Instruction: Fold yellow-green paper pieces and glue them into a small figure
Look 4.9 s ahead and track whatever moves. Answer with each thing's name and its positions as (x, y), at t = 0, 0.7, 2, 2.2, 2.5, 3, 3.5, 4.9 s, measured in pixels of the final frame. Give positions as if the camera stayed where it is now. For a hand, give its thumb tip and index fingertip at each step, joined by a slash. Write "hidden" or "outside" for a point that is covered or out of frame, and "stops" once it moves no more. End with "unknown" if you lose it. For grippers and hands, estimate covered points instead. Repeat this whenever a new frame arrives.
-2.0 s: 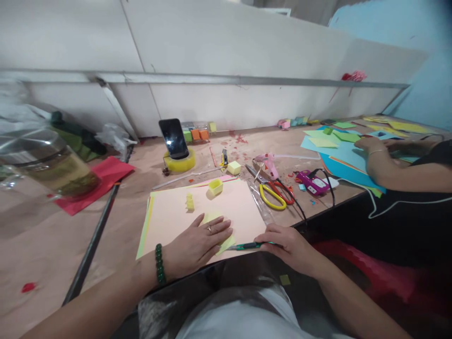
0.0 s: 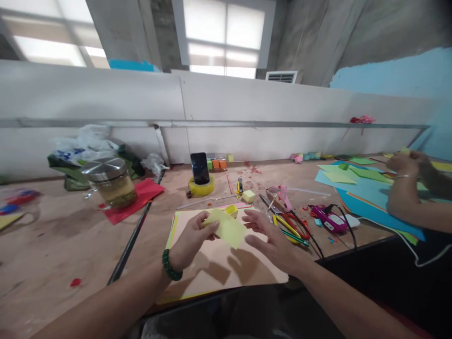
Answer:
yellow-green paper piece: (226, 228) (230, 251) (225, 250) (224, 251) (224, 252) (228, 250) (227, 249) (227, 253)
left hand: (222, 222)/(221, 223) (219, 259)/(219, 267) (209, 249)/(202, 258) (208, 249)/(203, 258) (206, 251)/(206, 263) (211, 266)/(222, 261) (217, 257)/(214, 252) (211, 255)/(213, 265)
right hand: (243, 237)/(242, 217) (238, 245)/(233, 231) (239, 245)/(243, 247) (238, 245)/(243, 247) (240, 245)/(243, 246) (237, 256)/(242, 261) (246, 245)/(241, 243) (242, 253)/(245, 257)

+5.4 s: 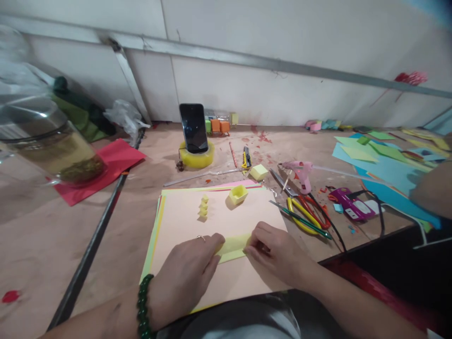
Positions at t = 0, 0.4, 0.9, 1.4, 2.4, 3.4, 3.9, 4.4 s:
yellow-green paper piece: (232, 248) (232, 247) (229, 251) (230, 267) (227, 251) (229, 246) stops
left hand: (211, 254)/(221, 253) (211, 268)/(218, 270) (208, 268)/(198, 286) (228, 262)/(228, 263) (219, 259)/(215, 273) (214, 247)/(213, 261) (210, 249)/(213, 257) (211, 244)/(216, 249)
right hand: (251, 246)/(254, 252) (248, 263)/(243, 258) (249, 243)/(240, 227) (236, 283)/(221, 260) (244, 254)/(238, 257) (244, 240)/(246, 246) stops

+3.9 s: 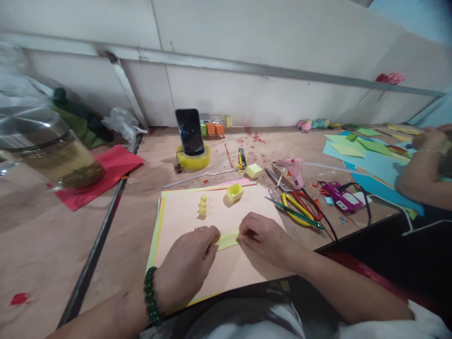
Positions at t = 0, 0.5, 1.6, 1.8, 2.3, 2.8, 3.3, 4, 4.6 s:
yellow-green paper piece: (227, 241) (227, 240) (230, 241) (227, 240) (223, 239) (228, 231) (212, 215) (222, 218) (219, 223)
left hand: (210, 244)/(214, 252) (211, 240)/(216, 244) (208, 257)/(211, 266) (213, 243)/(212, 255) (208, 236)/(214, 241) (224, 235)/(225, 232) (225, 203)/(218, 214) (229, 226)/(214, 236) (224, 218)/(213, 229)
right hand: (244, 235)/(245, 240) (244, 234)/(246, 241) (247, 244)/(247, 247) (242, 239)/(247, 245) (239, 231)/(238, 229) (238, 227)/(236, 231) (213, 198)/(213, 184) (219, 197)/(222, 180) (220, 196)/(221, 184)

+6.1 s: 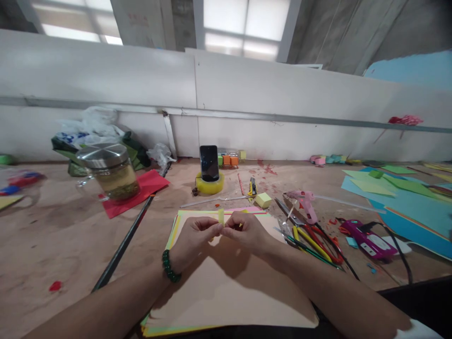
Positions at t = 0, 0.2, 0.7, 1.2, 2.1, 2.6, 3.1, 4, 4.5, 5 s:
left hand: (227, 225)/(223, 235) (225, 221)/(222, 231) (225, 221)/(219, 232) (228, 229)/(222, 238) (224, 228)/(221, 234) (230, 232)/(224, 233) (228, 225)/(226, 224) (226, 224)/(224, 229) (228, 224)/(225, 236) (229, 226)/(229, 236)
right hand: (221, 229)/(228, 234) (218, 228)/(225, 231) (219, 231)/(225, 237) (223, 223)/(228, 226) (234, 229)/(221, 230) (223, 225)/(230, 230) (225, 221)/(229, 227) (224, 225)/(234, 234) (225, 225)/(227, 225) (229, 224)/(221, 221)

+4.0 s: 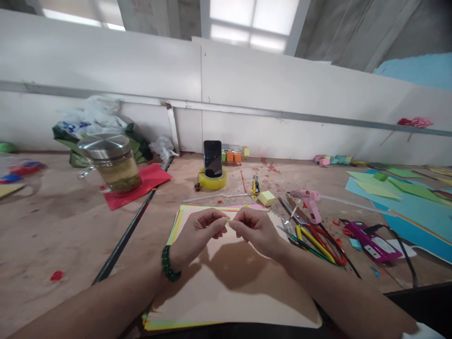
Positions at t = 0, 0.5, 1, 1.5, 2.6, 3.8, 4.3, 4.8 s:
left hand: (230, 221)/(228, 225) (232, 220)/(228, 233) stops
right hand: (228, 221)/(237, 230) (229, 222)/(230, 221) (232, 220)/(224, 217) (232, 223)/(220, 219) (230, 221)/(226, 224) (231, 224)/(229, 227) (228, 221)/(228, 226) (231, 226)/(223, 230)

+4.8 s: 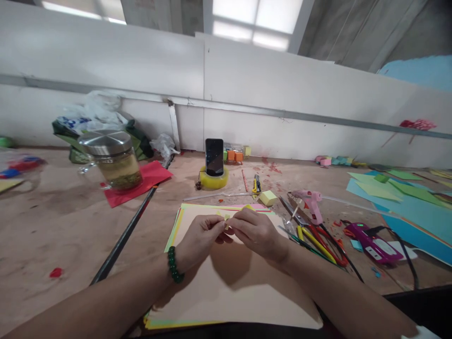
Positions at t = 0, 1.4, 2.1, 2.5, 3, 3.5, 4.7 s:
yellow-green paper piece: (227, 223) (232, 229) (230, 227) (231, 224) (231, 228) (231, 231) (230, 233)
left hand: (236, 221)/(233, 234) (237, 234)/(233, 248) (236, 232)/(228, 239) (236, 223)/(231, 235) (232, 226)/(227, 242) (231, 229)/(227, 244) (240, 239)/(225, 247)
right hand: (234, 225)/(225, 229) (232, 222)/(237, 233) (231, 222)/(239, 231) (234, 222)/(226, 224) (233, 229)/(233, 229) (229, 229)/(234, 232) (230, 233)/(230, 228)

